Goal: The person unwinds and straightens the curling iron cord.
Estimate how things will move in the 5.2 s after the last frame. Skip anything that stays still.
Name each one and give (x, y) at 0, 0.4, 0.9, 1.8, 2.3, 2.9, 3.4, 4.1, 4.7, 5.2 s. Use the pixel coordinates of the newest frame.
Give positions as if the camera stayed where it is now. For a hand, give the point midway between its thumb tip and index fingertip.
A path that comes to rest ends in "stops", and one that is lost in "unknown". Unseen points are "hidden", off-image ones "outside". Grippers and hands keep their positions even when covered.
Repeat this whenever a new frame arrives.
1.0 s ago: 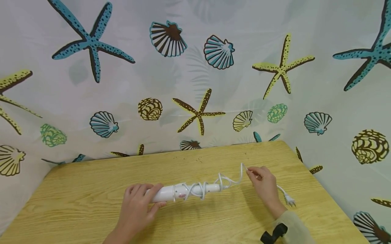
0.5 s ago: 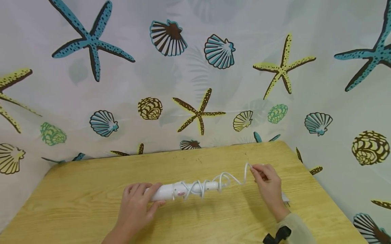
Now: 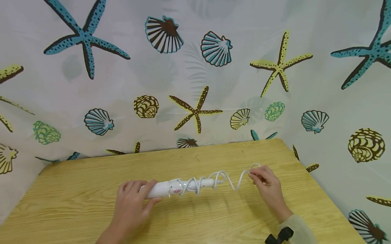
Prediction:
right hand: (235, 169) (233, 174) (227, 176) (235, 176) (241, 174) (246, 172) (242, 174) (238, 174) (227, 175) (219, 173)

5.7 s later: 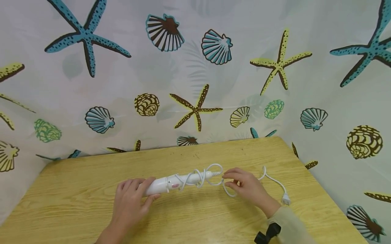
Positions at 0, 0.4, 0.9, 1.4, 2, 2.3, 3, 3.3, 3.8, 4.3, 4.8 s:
white curling iron with cord: (174, 182) (174, 181) (174, 182) (173, 182) (173, 183) (174, 184) (177, 189) (176, 190) (174, 189) stops
right hand: (211, 175) (207, 177) (205, 179) (205, 178) (208, 174) (209, 173) (211, 170) (212, 169) (215, 166) (220, 166) (223, 168)

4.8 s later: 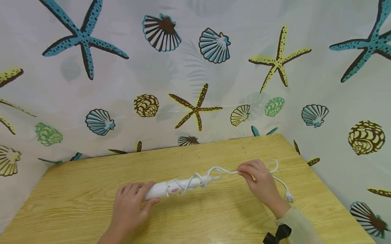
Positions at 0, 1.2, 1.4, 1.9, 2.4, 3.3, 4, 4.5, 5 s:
white curling iron with cord: (173, 187) (170, 182) (170, 182) (172, 185) (174, 188) (175, 192) (171, 184) (170, 183) (169, 180)
right hand: (223, 167) (220, 179) (220, 178) (219, 173) (222, 167) (228, 161) (233, 161) (234, 165) (231, 172)

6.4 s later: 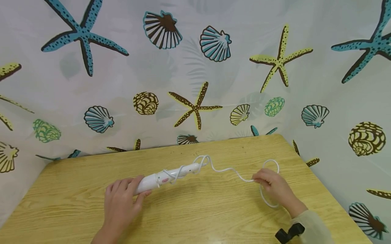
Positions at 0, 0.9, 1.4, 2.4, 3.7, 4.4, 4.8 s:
right hand: (238, 174) (227, 180) (223, 182) (211, 180) (197, 177) (198, 176) (199, 172)

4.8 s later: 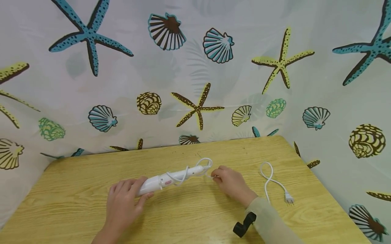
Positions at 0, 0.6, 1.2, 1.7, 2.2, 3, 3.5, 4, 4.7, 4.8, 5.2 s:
right hand: (201, 172) (206, 165) (213, 157) (218, 152) (222, 150) (223, 154) (215, 162) stops

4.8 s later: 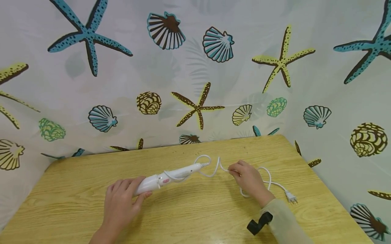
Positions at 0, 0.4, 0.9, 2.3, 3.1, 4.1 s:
white curling iron with cord: (165, 178) (167, 181) (168, 183) (163, 181) (151, 178) (132, 178)
left hand: (144, 179) (145, 181) (145, 182) (141, 182) (130, 180) (115, 182)
right hand: (215, 166) (216, 165) (218, 162) (233, 148) (230, 150) (218, 159)

